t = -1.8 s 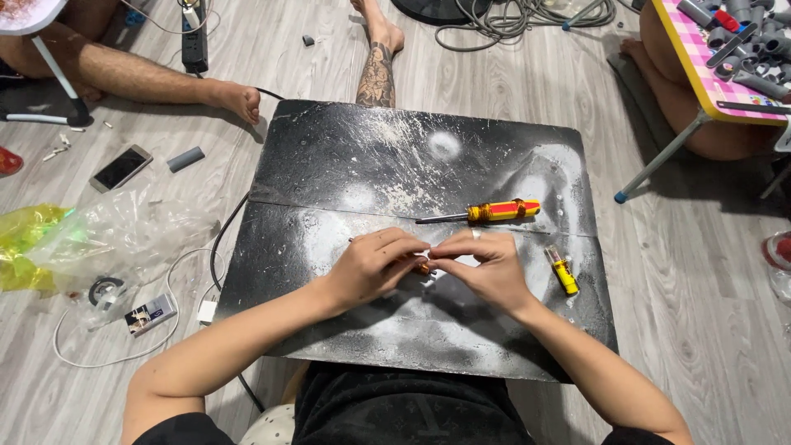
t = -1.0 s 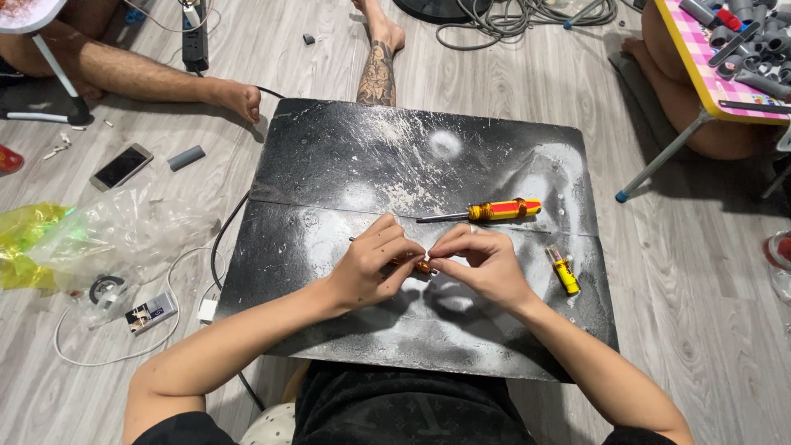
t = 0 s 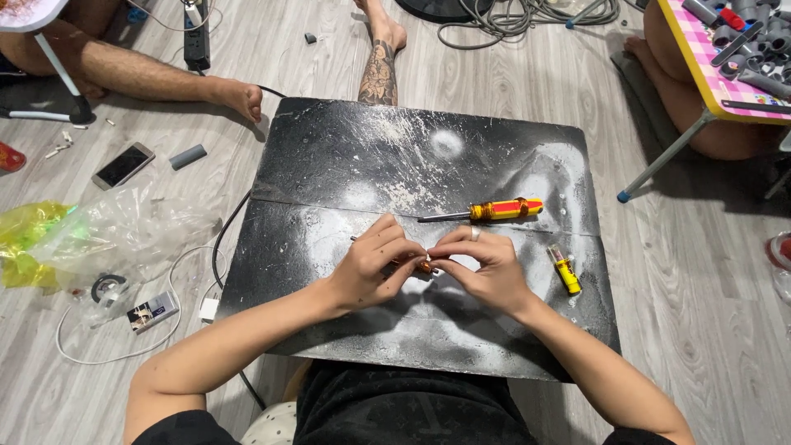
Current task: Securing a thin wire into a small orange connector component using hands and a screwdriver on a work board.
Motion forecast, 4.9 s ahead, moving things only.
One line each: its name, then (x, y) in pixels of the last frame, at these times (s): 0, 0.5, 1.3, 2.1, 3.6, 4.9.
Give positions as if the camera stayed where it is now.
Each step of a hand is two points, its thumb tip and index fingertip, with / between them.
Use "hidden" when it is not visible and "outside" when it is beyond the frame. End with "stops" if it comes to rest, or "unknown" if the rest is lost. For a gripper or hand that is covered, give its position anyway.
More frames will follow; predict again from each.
small coil of thin copper wire: (428, 252) (441, 245) (451, 234) (444, 243) (452, 234) (440, 251)
left hand: (422, 254)/(423, 255) (421, 252)/(421, 254) (418, 247)/(417, 249) (409, 234)/(411, 236) (410, 256)/(412, 260) (427, 254)/(430, 256)
right hand: (432, 261)/(430, 254) (444, 248)/(438, 245) (453, 240)/(451, 235) (445, 251)/(444, 240) (451, 239)/(452, 231) (446, 248)/(444, 244)

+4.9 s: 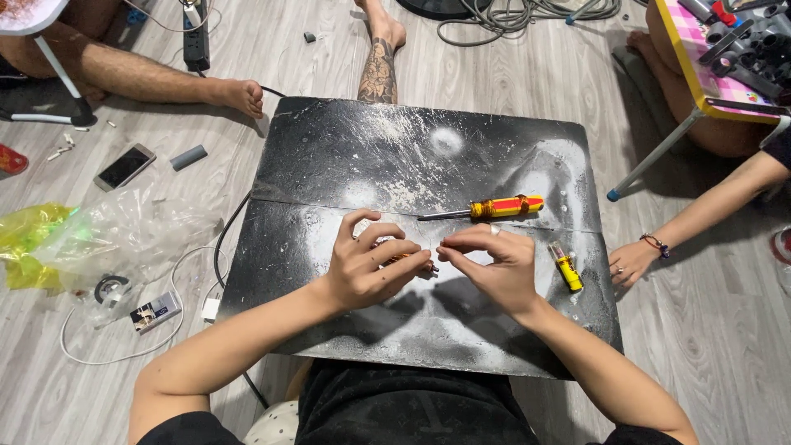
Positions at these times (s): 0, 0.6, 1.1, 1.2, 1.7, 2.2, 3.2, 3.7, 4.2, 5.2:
small coil of thin copper wire: (439, 250) (438, 244) (433, 251) (431, 252) (430, 255) (427, 270) (427, 265) (435, 257) (431, 257) (439, 245)
left hand: (425, 252)/(429, 255) (418, 236)/(420, 238) (428, 259)/(433, 240) (425, 257)/(429, 245) (420, 256)/(430, 254) (425, 271)/(423, 269) (418, 258)/(417, 258) (408, 246)/(411, 247) (409, 249)/(414, 247) (413, 248)/(417, 256)
right hand: (445, 246)/(443, 243) (448, 248)/(447, 237) (435, 264)/(437, 250) (433, 265)/(434, 253) (433, 263)/(431, 255) (430, 278)/(432, 271) (433, 267)/(429, 262) (437, 258)/(435, 232) (432, 266)/(432, 255) (443, 252)/(442, 241)

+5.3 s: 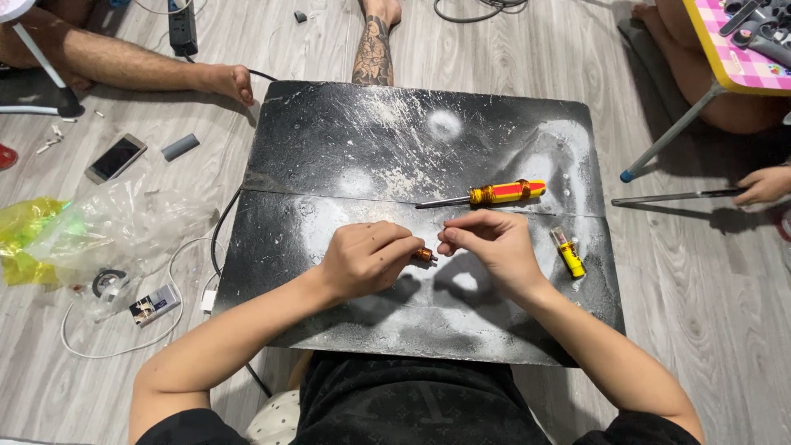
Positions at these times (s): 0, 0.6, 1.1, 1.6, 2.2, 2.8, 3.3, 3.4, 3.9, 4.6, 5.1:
small coil of thin copper wire: (441, 231) (435, 241) (439, 243) (445, 240) (477, 254) (459, 210) (462, 208) (460, 208) (434, 239) (426, 236) (425, 236)
left hand: (411, 238)/(415, 247) (404, 236)/(412, 245) (405, 240)/(411, 250) (396, 217)/(400, 220) (401, 229)/(409, 233) (390, 213)/(394, 217) (404, 235)/(412, 237) (403, 238)/(411, 234) (424, 249)/(430, 247) stops
right hand: (448, 235)/(446, 225) (440, 247)/(436, 241) (445, 236)/(446, 238) (448, 235)/(454, 245) (467, 248)/(485, 263) (463, 214)/(457, 204) (464, 207)/(462, 208) (463, 208)/(461, 209) (444, 238)/(442, 240) (440, 234)/(438, 237) (439, 235)/(442, 243)

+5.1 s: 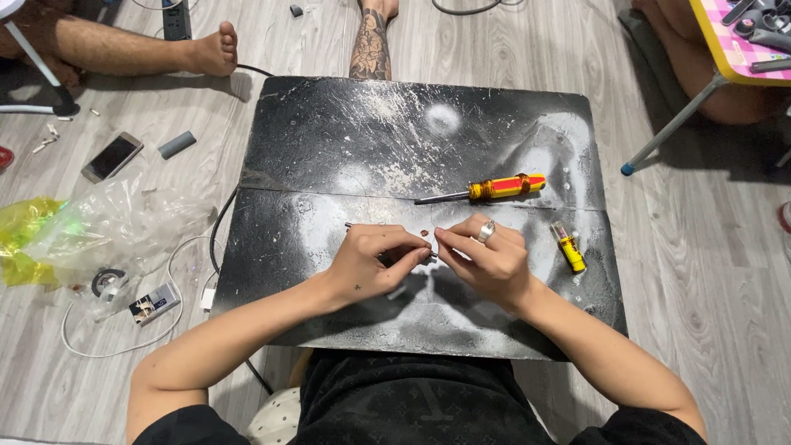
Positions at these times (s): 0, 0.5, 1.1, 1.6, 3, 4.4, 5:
small coil of thin copper wire: (424, 232) (421, 244) (421, 245) (424, 243) (424, 240) (427, 251) (442, 233)
left hand: (423, 248)/(426, 249) (408, 231)/(414, 236) (410, 239)/(420, 241) (419, 241)/(425, 237) (408, 222)/(413, 224) (407, 223)/(411, 221) (392, 204)/(393, 205)
right hand: (438, 231)/(442, 239) (430, 240)/(436, 252) (428, 247)/(430, 254) (439, 244)/(434, 245) (437, 233)/(435, 237) (436, 252)/(435, 256) (448, 233)/(451, 236)

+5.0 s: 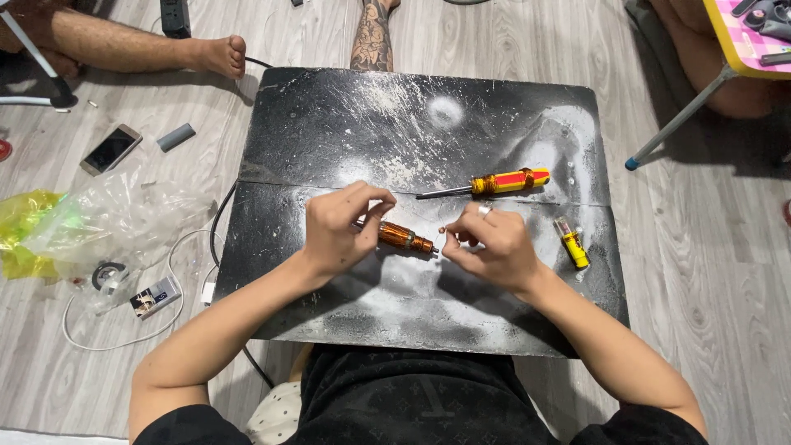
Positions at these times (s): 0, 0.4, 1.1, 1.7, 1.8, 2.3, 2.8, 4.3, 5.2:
small coil of thin copper wire: (442, 230) (462, 221) (487, 197) (452, 216) (431, 225) (426, 232) (428, 233) (431, 237) (429, 231)
left hand: (392, 201)/(393, 201) (398, 213)/(401, 212) (338, 145)/(341, 150) (410, 225)/(417, 223) (408, 220)/(415, 223) (413, 225)/(415, 225) (414, 227)/(415, 229) (413, 223)/(412, 223) (418, 235)/(417, 237)
right hand: (449, 230)/(452, 233) (464, 220)/(467, 225) (489, 195)/(489, 201) (453, 216)/(452, 217) (444, 229)/(441, 202) (434, 231)/(429, 235) (435, 233)/(434, 237) (438, 231)/(437, 238) (440, 225)/(439, 230)

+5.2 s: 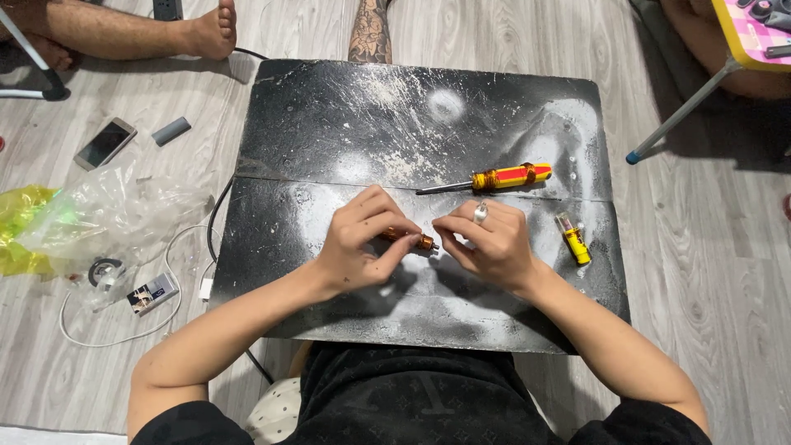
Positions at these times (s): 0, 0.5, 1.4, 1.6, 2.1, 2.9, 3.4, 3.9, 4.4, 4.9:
small coil of thin copper wire: (430, 226) (429, 231) (424, 246) (428, 243) (434, 236) (431, 242) (439, 237) (430, 245) stops
left hand: (418, 230)/(417, 232) (418, 231)/(418, 230) (407, 215)/(409, 212) (404, 210)/(407, 210) (434, 271)/(430, 186) (408, 220)/(403, 186) (429, 242)/(423, 188) (425, 239)/(426, 240) (419, 232)/(421, 240) (426, 241)/(426, 245)
right hand: (441, 220)/(440, 225) (439, 233)/(436, 233) (432, 243)/(431, 248) (436, 240)/(434, 244) (440, 233)/(440, 235) (432, 240)/(433, 244) (444, 232)/(442, 235) (436, 244)/(434, 247) (438, 243)/(440, 244) (439, 238)/(441, 241)

